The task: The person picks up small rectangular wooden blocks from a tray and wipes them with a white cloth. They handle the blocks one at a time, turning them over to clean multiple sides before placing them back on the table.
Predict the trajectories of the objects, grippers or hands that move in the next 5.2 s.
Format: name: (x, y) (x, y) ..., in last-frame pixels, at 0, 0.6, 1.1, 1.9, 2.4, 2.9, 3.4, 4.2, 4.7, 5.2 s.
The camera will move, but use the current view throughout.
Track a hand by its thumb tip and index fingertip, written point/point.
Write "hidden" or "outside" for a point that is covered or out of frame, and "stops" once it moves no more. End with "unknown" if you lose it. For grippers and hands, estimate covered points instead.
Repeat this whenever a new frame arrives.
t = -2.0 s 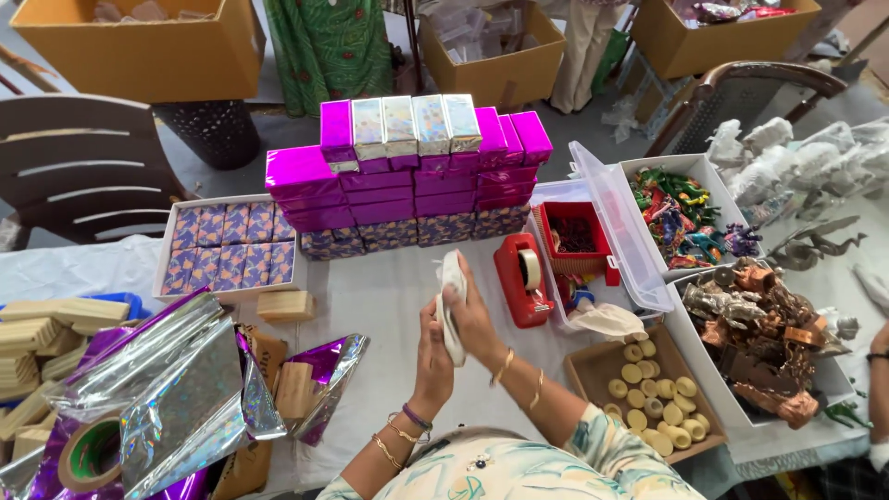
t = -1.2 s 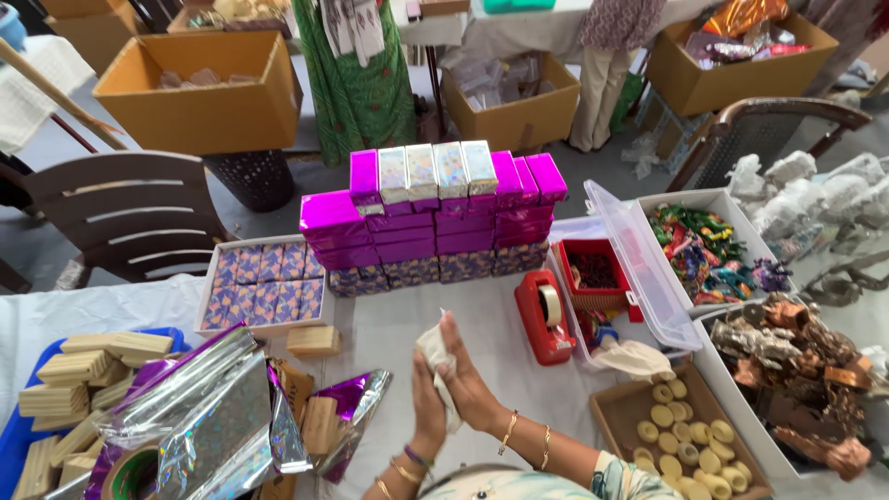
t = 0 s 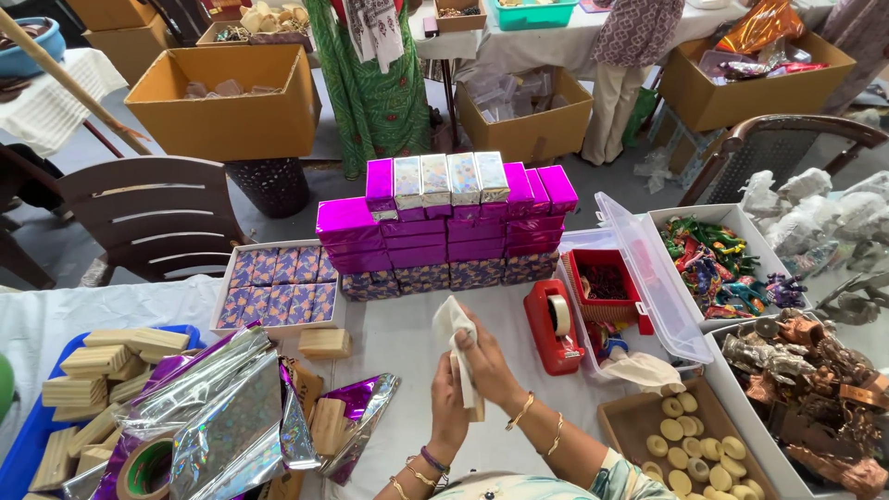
wooden block box with swivel lid: (468, 389) (451, 350) (444, 350) (436, 342) (429, 337) (428, 343) (430, 344) (469, 369) (450, 352) (440, 354)
white wiping cloth: (454, 337) (470, 347) (459, 344) (455, 351) (452, 348) (454, 369) (455, 372) (474, 339) (470, 349) (461, 353)
left hand: (453, 362)/(470, 352) (440, 359)/(453, 354) (436, 356)/(439, 330) (427, 353)/(426, 325) (418, 347)/(419, 321) (411, 345)/(416, 321) (413, 344)/(417, 321) (454, 356)/(464, 335) (443, 357)/(448, 335) (433, 360)/(439, 338)
right hand: (464, 331)/(459, 309) (471, 343)/(467, 317) (461, 346)/(467, 304) (449, 352)/(450, 314) (444, 351)/(438, 322) (447, 369)/(447, 332) (449, 372)/(450, 333) (479, 334)/(478, 303) (467, 347)/(468, 310) (459, 353)/(461, 316)

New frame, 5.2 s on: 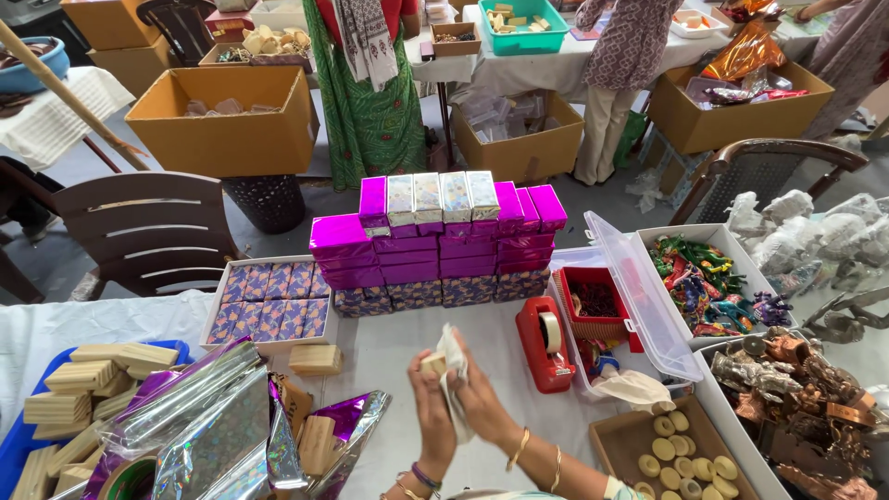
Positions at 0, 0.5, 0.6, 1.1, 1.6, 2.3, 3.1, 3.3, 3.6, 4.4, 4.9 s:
wooden block box with swivel lid: (432, 369) (438, 365) (461, 393) (449, 370) (452, 380) (458, 391) (447, 368) (441, 359) (417, 354) (392, 366) (394, 371)
white wiping cloth: (453, 368) (453, 355) (460, 344) (462, 350) (469, 357) (471, 361) (469, 387) (454, 349) (442, 380) (412, 363) (414, 378)
left hand: (424, 375)/(432, 353) (434, 373)/(436, 350) (444, 375)/(449, 354) (442, 371)/(448, 350) (447, 379)/(451, 358) (453, 390)/(458, 366) (427, 361)/(433, 341) (430, 364)/(436, 343) (396, 348)/(407, 329) (374, 363)/(387, 344) (370, 363)/(383, 345)
right hand: (451, 368)/(453, 331) (453, 357)/(454, 318) (462, 346)/(463, 310) (465, 354)/(463, 321) (470, 369)/(473, 328) (477, 370)/(476, 331) (463, 395)/(465, 362) (454, 363)/(453, 334) (436, 386)/(437, 361) (405, 381)/(412, 345) (402, 393)/(413, 358)

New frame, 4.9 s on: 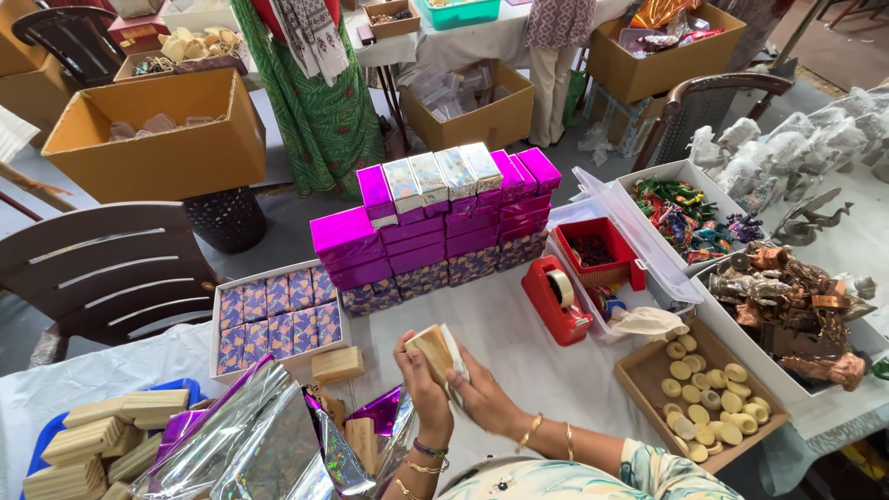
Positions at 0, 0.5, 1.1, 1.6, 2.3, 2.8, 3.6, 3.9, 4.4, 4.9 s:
wooden block box with swivel lid: (433, 354) (431, 347) (423, 352) (455, 363) (439, 335) (434, 339) (432, 335) (434, 339) (426, 331) (443, 343)
white wiping cloth: (454, 357) (452, 349) (447, 354) (459, 324) (456, 342) (442, 316) (452, 330) (460, 333) (455, 338) (466, 345)
left hand: (409, 352)/(414, 332) (411, 344)/(417, 326) (401, 353)/(403, 332) (453, 348)/(441, 334) (439, 344)/(453, 326) (432, 350)/(451, 329) (425, 348)/(446, 334) (429, 347)/(451, 337) (416, 340)/(441, 323) (432, 355)/(447, 329)
right hand: (449, 373)/(447, 338) (448, 368)/(453, 325) (440, 376)/(443, 329) (471, 325)/(459, 306) (460, 362)/(455, 319) (447, 344)/(444, 299) (453, 360)/(454, 310) (462, 362)/(466, 315) (456, 366)/(459, 315) (465, 377)/(470, 324)

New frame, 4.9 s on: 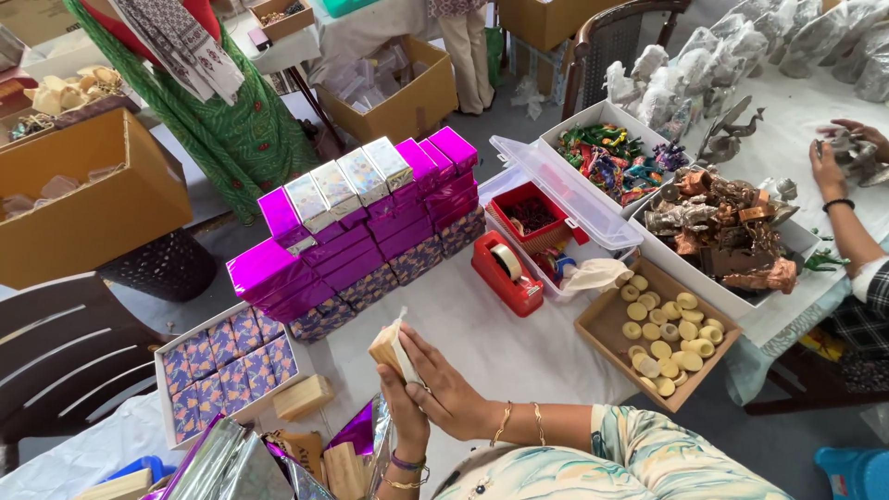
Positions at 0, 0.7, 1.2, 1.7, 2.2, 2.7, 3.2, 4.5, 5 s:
wooden block box with swivel lid: (389, 351) (396, 343) (415, 349) (390, 349) (404, 342) (422, 346) (447, 332) (430, 380) (403, 370)
white wiping cloth: (406, 353) (405, 329) (423, 312) (420, 350) (418, 331) (446, 346) (470, 359) (420, 351) (407, 372)
left hand: (378, 369)/(394, 335) (388, 369)/(392, 326) (434, 364)/(417, 341) (401, 349)/(377, 335) (408, 346)/(399, 334) (430, 344)/(411, 325) (484, 414)/(455, 372) (438, 402)/(440, 369) (386, 382)/(422, 370)
right hand: (410, 386)/(405, 331) (404, 351)/(406, 306) (447, 304)/(425, 310) (422, 365)/(417, 337) (419, 341)/(410, 316) (429, 345)/(419, 316) (458, 300)/(439, 313) (436, 363)/(430, 354) (431, 393)/(418, 385)

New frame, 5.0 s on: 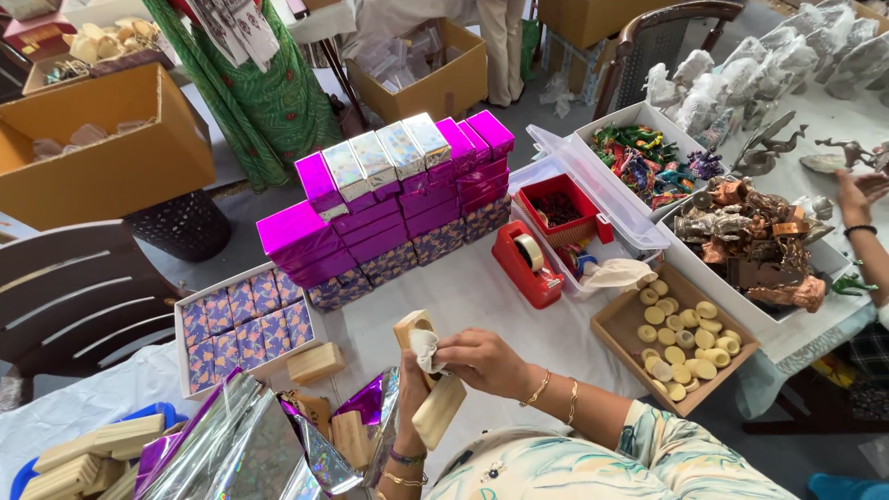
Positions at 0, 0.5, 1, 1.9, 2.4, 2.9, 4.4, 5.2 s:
wooden block box with swivel lid: (420, 347) (447, 354) (465, 363) (473, 346) (456, 353) (456, 365) (441, 357) (445, 353)
white wiping cloth: (424, 349) (455, 412) (473, 344) (482, 349) (597, 273) (594, 265) stops
left hand: (402, 357)/(437, 350) (452, 360)/(421, 333) (463, 362)/(463, 350) (477, 354)/(467, 343) (459, 361)/(447, 359) (448, 367)/(434, 363) (437, 395)/(422, 381) (450, 352)/(452, 347)
right hand: (447, 370)/(436, 360) (449, 367)/(444, 373) (483, 359)/(477, 349) (491, 332)/(484, 334) (604, 280)/(598, 269) (636, 299)/(646, 279) (446, 355)/(439, 347) (459, 328)/(446, 320)

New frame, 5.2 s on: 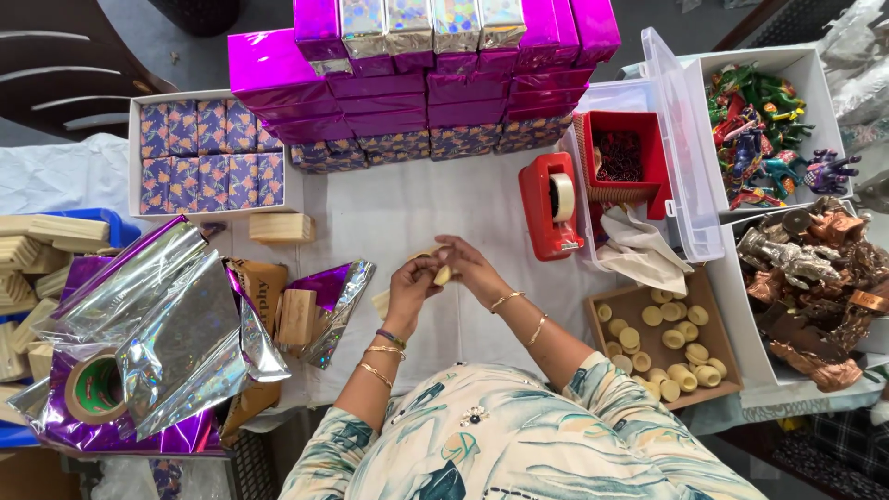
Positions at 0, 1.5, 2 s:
wooden block box with swivel lid: (426, 267) (436, 259) (441, 252)
small round wooden cup: (443, 275) (446, 257) (446, 257)
left hand: (431, 268)/(436, 262) (396, 309)/(403, 319) (442, 277)/(413, 234)
right hand: (450, 252)/(440, 235) (448, 278)/(449, 239) (455, 268)/(453, 227)

